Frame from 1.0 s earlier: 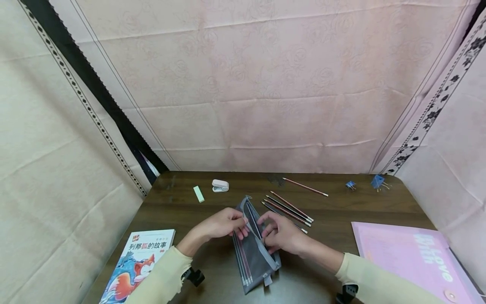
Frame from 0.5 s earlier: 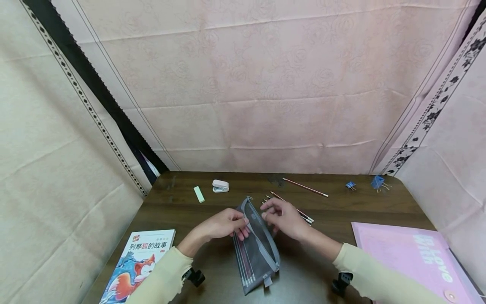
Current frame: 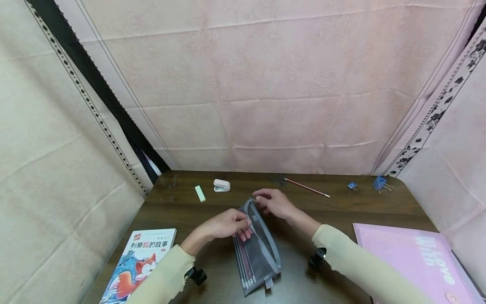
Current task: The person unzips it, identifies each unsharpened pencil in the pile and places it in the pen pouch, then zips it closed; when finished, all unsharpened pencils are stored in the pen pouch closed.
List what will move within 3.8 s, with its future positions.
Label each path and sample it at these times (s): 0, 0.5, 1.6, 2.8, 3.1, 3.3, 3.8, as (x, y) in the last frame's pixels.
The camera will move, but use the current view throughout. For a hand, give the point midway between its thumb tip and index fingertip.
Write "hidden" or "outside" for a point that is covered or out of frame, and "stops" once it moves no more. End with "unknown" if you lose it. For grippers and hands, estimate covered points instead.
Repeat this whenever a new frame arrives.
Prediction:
gray mesh pen pouch: (257, 247) (256, 247) (256, 248) (251, 233) (244, 230) (244, 236) (246, 250)
left hand: (249, 228) (249, 228) (249, 201) (231, 193) (219, 195) (215, 203) (212, 223)
right hand: (253, 197) (252, 195) (252, 191) (265, 211) (277, 221) (283, 224) (285, 227)

